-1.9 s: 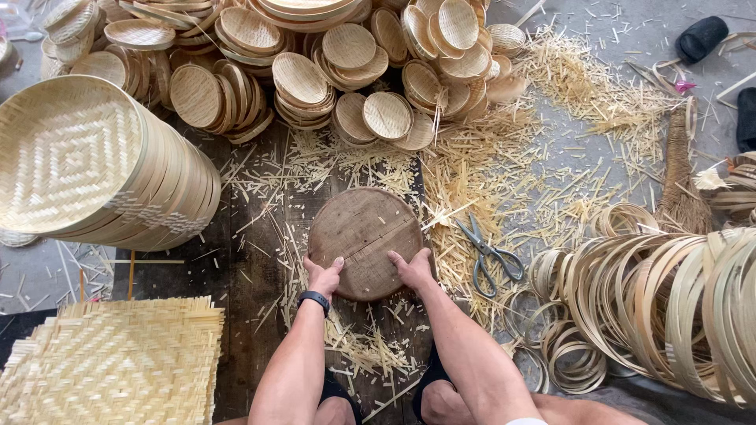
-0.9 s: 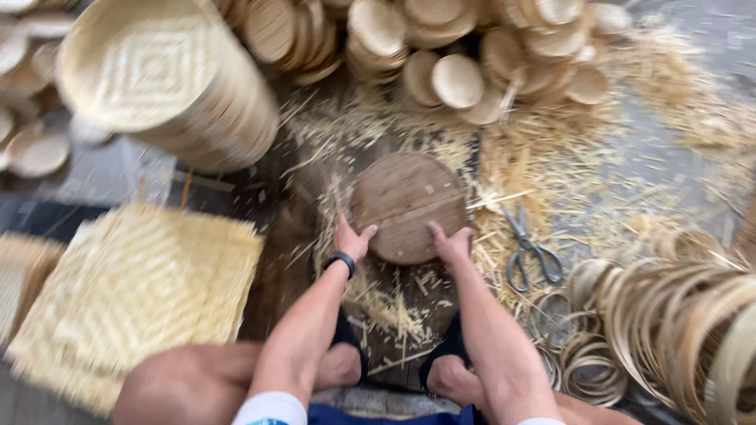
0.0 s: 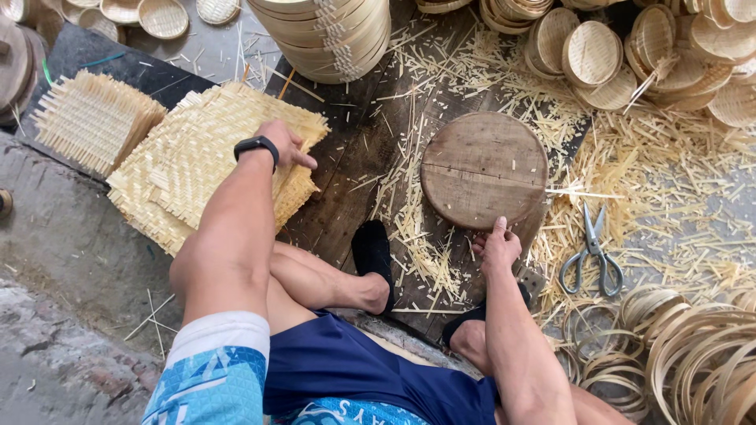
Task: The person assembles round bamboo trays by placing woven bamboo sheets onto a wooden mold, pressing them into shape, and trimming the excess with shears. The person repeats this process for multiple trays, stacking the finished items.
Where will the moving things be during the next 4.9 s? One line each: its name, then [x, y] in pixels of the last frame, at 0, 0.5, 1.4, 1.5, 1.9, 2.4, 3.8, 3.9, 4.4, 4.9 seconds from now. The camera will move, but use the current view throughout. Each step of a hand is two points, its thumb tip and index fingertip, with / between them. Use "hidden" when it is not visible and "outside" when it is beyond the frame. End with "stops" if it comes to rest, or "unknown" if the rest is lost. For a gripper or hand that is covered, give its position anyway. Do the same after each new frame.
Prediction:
woven bamboo sheet: [230, 165] [242, 143] [251, 124] [337, 43] [580, 108] [503, 161] [504, 166] [500, 169] [480, 169] [477, 172]
left hand: [312, 166]/[293, 141] [314, 183]/[288, 167] [266, 104]/[257, 101] [284, 85]/[262, 67] [433, 67]/[435, 63] [434, 165]/[418, 147] [435, 166]/[425, 161] [429, 167]/[420, 164] [419, 156]/[399, 127] [498, 126]/[481, 86]
right hand: [501, 217]/[496, 227] [499, 225]/[490, 232] [515, 230]/[505, 231] [531, 227]/[519, 226] [593, 201]/[567, 189] [532, 201]/[539, 205] [474, 205]/[495, 181] [493, 200]/[516, 180] outside outside

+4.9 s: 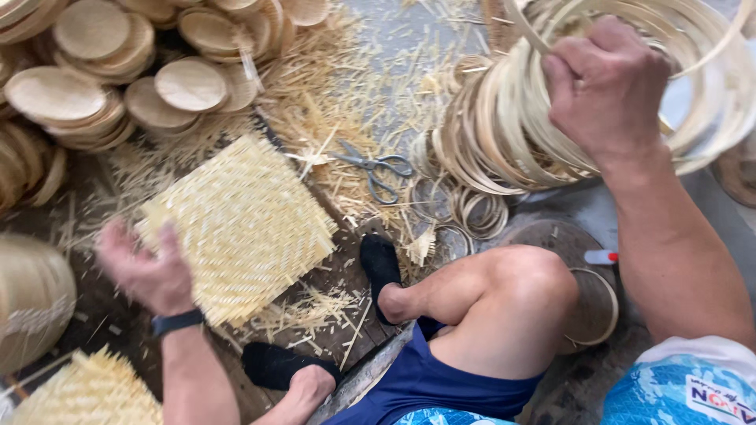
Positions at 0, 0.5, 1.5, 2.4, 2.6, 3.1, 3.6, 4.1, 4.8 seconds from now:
woven bamboo sheet: [236, 227] [236, 227] [236, 227] [236, 227] [236, 227] [236, 227] [235, 218] [253, 235] [251, 227]
thin bamboo hoop: [632, 24] [169, 186] [221, 231] [236, 221] [238, 224] [240, 228] [237, 223] [252, 236] [251, 227]
left hand: [170, 225]/[113, 227] [30, 254]/[78, 211] [165, 279]/[163, 277] [192, 268]/[185, 268] [193, 269]/[191, 270] [196, 268]/[185, 267] [195, 184]/[199, 176] [212, 197]/[220, 216] [182, 202]/[198, 211]
right hand: [555, 62]/[560, 66] [281, 54]/[277, 89] [284, 194]/[285, 184] [297, 191]/[295, 184] [297, 193]/[295, 185] [295, 196]/[298, 180] [262, 291]/[235, 264] [217, 190]/[221, 191] [257, 172]/[269, 189]

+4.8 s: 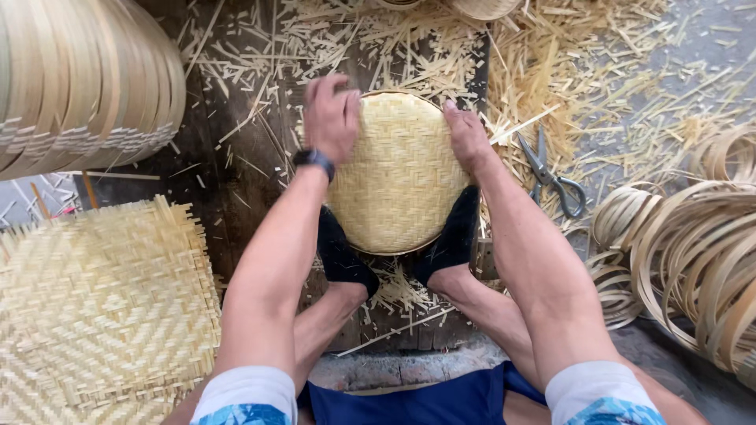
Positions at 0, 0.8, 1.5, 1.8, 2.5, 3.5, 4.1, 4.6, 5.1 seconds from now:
round wooden mold: hidden hidden hidden [424, 190] [399, 212] [419, 201] [415, 200] [411, 197] [416, 201]
woven bamboo sheet: [397, 172] [392, 155] [399, 170] [423, 189] [399, 212] [420, 199] [416, 198] [412, 197] [418, 201]
thin bamboo hoop: [397, 172] [391, 159] [399, 170] [423, 189] [399, 212] [420, 201] [416, 200] [412, 198] [417, 202]
metal shears: [547, 177] [547, 177] [547, 177] [547, 177] [526, 202] [584, 191] [494, 204] [501, 189] [491, 178]
left hand: [352, 98]/[351, 106] [270, 176]/[267, 176] [273, 167]/[302, 158] [308, 179]/[326, 159] [428, 231]/[364, 190] [460, 207]/[433, 165] [456, 219]/[437, 172] [451, 218]/[435, 169] [444, 232]/[447, 178]
right hand: [444, 103]/[433, 124] [712, 209]/[709, 212] [515, 166]/[483, 168] [527, 182]/[500, 176] [527, 241]/[534, 230] [583, 181]/[568, 189] [492, 225]/[518, 213] [502, 204]/[521, 197] [500, 192]/[516, 187]

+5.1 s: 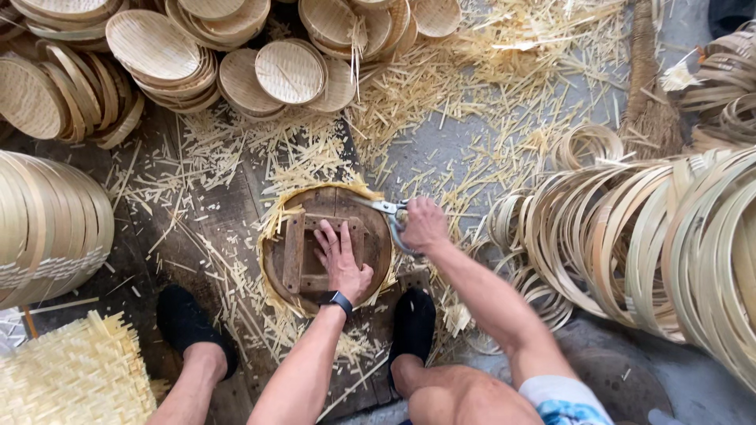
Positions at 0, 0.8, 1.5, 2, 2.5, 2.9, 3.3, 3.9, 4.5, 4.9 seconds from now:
round wooden mold: [326, 249] [328, 247] [325, 258] [328, 260] [327, 262] [324, 264] [321, 263] [321, 261] [315, 264] [319, 256]
woven bamboo sheet: [326, 248] [328, 246] [325, 257] [328, 259] [327, 261] [324, 263] [320, 262] [321, 261] [315, 263] [319, 256]
thin bamboo hoop: [326, 249] [328, 247] [325, 258] [328, 260] [327, 262] [324, 264] [321, 263] [321, 261] [315, 264] [319, 256]
metal shears: [392, 211] [390, 200] [396, 216] [380, 208] [373, 209] [364, 207] [375, 213] [381, 212] stops
left hand: [364, 268]/[342, 222] [347, 286]/[359, 237] [372, 269]/[332, 238] [370, 283]/[339, 239] [362, 298]/[342, 248] [349, 311]/[342, 256] [367, 248]/[311, 227] [365, 284]/[339, 230] [355, 247]/[310, 249] [368, 267]/[332, 240]
right hand: [405, 220]/[418, 212] [412, 213]/[416, 203] [409, 222]/[419, 208] [396, 214]/[409, 204] [392, 217]/[402, 204] [388, 215]/[393, 199] [392, 227]/[405, 205] [400, 216]/[411, 215] [396, 228]/[411, 213] [403, 218]/[412, 214]

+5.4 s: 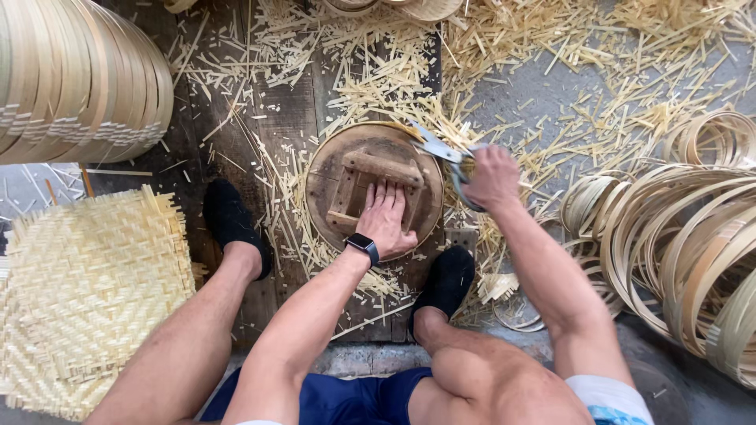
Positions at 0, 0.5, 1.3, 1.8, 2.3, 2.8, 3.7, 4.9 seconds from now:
round wooden mold: [374, 190] [376, 190] [373, 192] [378, 187] [379, 180] [377, 156] [381, 155] [390, 151]
woven bamboo sheet: [374, 190] [376, 190] [373, 192] [378, 187] [379, 179] [379, 156] [383, 155] [391, 152]
thin bamboo hoop: [374, 190] [376, 190] [373, 192] [378, 187] [379, 179] [379, 156] [383, 155] [391, 152]
metal shears: [452, 157] [446, 154] [476, 155] [536, 119] stops
left hand: [411, 234]/[396, 185] [395, 248]/[399, 194] [378, 245]/[397, 207] [429, 130]/[422, 120] [436, 121]/[429, 115] [352, 91]/[342, 90] [328, 121]/[318, 126] [354, 195]/[346, 197]
right hand: [464, 168]/[481, 158] [459, 167]/[478, 155] [487, 162]/[495, 169] [449, 176]/[455, 174] [444, 166]/[447, 169] [446, 166]/[447, 166] [451, 162]/[453, 161] [455, 171]/[464, 166]

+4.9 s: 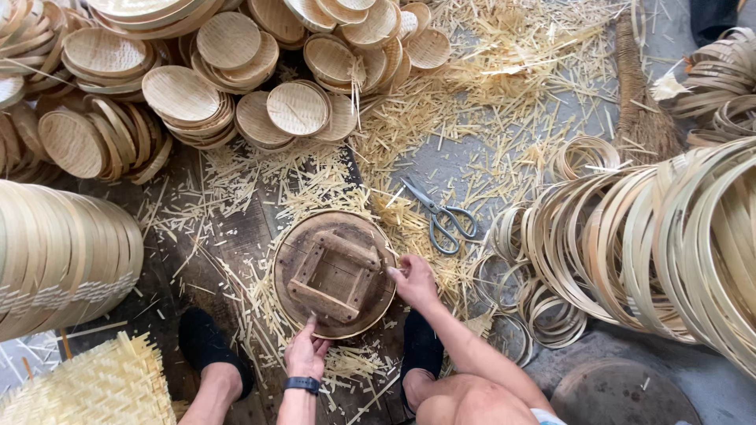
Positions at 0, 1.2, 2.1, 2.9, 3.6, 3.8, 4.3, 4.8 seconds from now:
round wooden mold: [334, 274] [390, 255] hidden [324, 261] stops
woven bamboo sheet: [334, 274] [339, 215] [325, 258] outside outside hidden hidden hidden
thin bamboo hoop: [334, 274] [342, 216] [325, 258] outside outside hidden hidden hidden
woven bamboo sheet: [92, 390] [92, 390] [92, 390] [92, 390] [92, 390] [92, 390] outside [248, 228]
left hand: [314, 322]/[308, 328] [310, 248]/[302, 230] [287, 243]/[275, 234] [21, 277]/[39, 266] outside [55, 332]/[4, 319] [160, 415]/outside [151, 364]/[157, 353]
right hand: [389, 271]/[396, 265] [440, 237]/[403, 224] [404, 300]/[401, 300] [393, 297]/[402, 305] [390, 295]/[396, 297] [390, 292]/[399, 297] [391, 291]/[403, 299] [386, 270]/[390, 262]

